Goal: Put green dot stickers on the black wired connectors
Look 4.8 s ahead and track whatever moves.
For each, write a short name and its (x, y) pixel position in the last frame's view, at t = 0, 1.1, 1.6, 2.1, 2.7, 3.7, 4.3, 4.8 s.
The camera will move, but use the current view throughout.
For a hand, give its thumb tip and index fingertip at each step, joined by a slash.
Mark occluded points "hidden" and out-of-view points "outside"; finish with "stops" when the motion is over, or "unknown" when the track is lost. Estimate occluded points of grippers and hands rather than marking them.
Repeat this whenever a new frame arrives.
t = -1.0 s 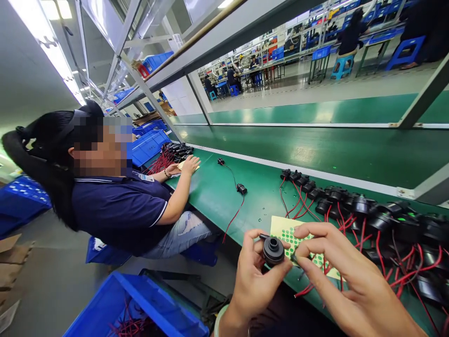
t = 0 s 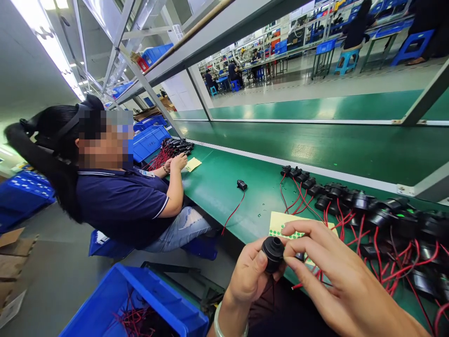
black connector with red wires: (272, 254) (273, 259) (273, 263) (277, 267) (274, 258) (271, 252) stops
green dot sticker: hidden (278, 261) (279, 267) (282, 269) (275, 257) (275, 251) (272, 251) (273, 255)
left hand: (264, 252)/(291, 253) (263, 257)/(291, 256) (263, 261)/(291, 263) (270, 265)/(300, 267) (262, 248)/(293, 256) (262, 244)/(288, 252) (269, 244)/(286, 252) (268, 247)/(283, 256)
right hand: (293, 255)/(290, 264) (298, 258)/(288, 257) (305, 271)/(283, 264) (307, 278)/(285, 273) (310, 271)/(296, 255) (277, 245)/(264, 237) (304, 258)/(280, 253) (304, 256)/(283, 251)

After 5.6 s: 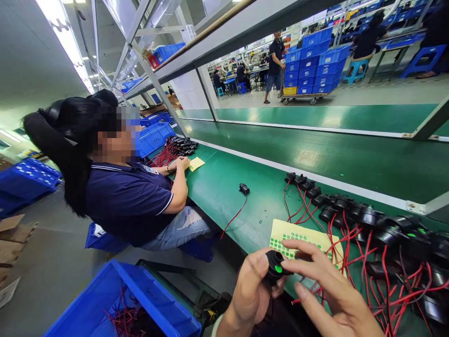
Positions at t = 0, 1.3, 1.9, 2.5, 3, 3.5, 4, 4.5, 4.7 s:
black connector with red wires: (274, 267) (446, 268) outside hidden hidden hidden hidden hidden hidden
yellow sheet of green dot stickers: (304, 241) (304, 241) (304, 241) (293, 244) (289, 248) (288, 246) (288, 245) (302, 250) (302, 250)
green dot sticker: (278, 269) (446, 253) hidden hidden hidden hidden hidden hidden hidden
left hand: (268, 254)/(289, 270) (290, 249)/(299, 253) (278, 237)/(276, 236) (287, 248)/(285, 224) (283, 240)/(286, 245) (283, 238)/(279, 251) (281, 236)/(277, 250) (255, 190)/(248, 190) (250, 182)/(245, 181)
right hand: (300, 282)/(283, 267) (439, 278)/(431, 237) outside (298, 238)/(293, 232) (287, 240)/(285, 239) (286, 241)/(285, 237) (283, 238)/(283, 234) (306, 230)/(304, 231) (312, 233)/(310, 235)

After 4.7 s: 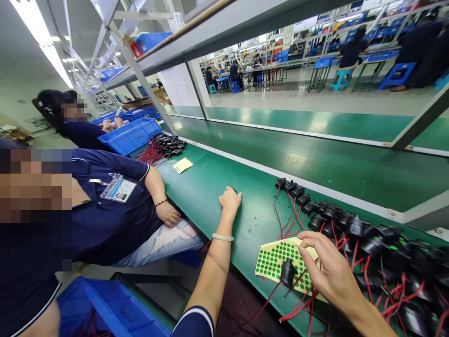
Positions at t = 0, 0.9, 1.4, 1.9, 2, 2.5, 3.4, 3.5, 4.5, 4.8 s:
black connector with red wires: (234, 192) (267, 277) (266, 280) (264, 279) (265, 279) (267, 285) (272, 291) (272, 291) (270, 322) (271, 317)
green dot sticker: hidden hidden (277, 298) (271, 288) (272, 287) (275, 302) (281, 306) (281, 305) (287, 297) (287, 298)
left hand: (240, 187)/(234, 186) (269, 303)/(274, 267) (268, 308)/(274, 269) (264, 306)/(272, 269) (264, 304)/(272, 268) (268, 318)/(276, 275) (273, 327)/(281, 282) (273, 326)/(281, 282) outside/(279, 310) outside/(280, 305)
right hand: (303, 248)/(301, 250) (291, 294)/(287, 305) (291, 295)/(283, 304) (292, 297)/(282, 296) (294, 300)/(279, 295) (292, 307)/(277, 306) (307, 326)/(289, 317) (306, 324)/(289, 316) (300, 300)/(293, 297) (300, 298)/(291, 299)

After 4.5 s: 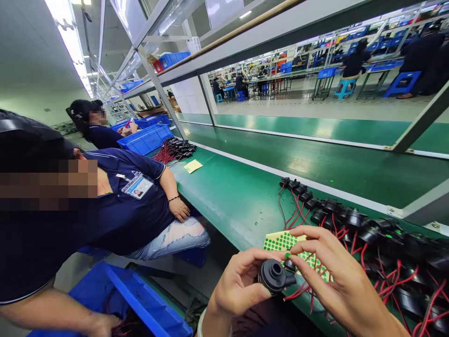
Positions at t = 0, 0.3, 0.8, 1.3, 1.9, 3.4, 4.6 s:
black connector with red wires: (274, 277) (275, 275) (275, 271) (277, 267) (280, 266) (276, 267) (272, 265)
green dot sticker: (288, 256) (288, 256) hidden hidden hidden (281, 269) hidden
left hand: (275, 297)/(281, 262) (275, 296)/(282, 261) (275, 290)/(282, 256) (280, 284)/(287, 253) (285, 284)/(290, 252) (274, 284)/(281, 254) (271, 280)/(279, 253)
right hand: (298, 256)/(293, 255) (298, 256)/(291, 257) (297, 253)/(288, 254) (302, 270)/(295, 279) (302, 267)/(294, 273) (297, 270)/(293, 267) (290, 278)/(280, 269)

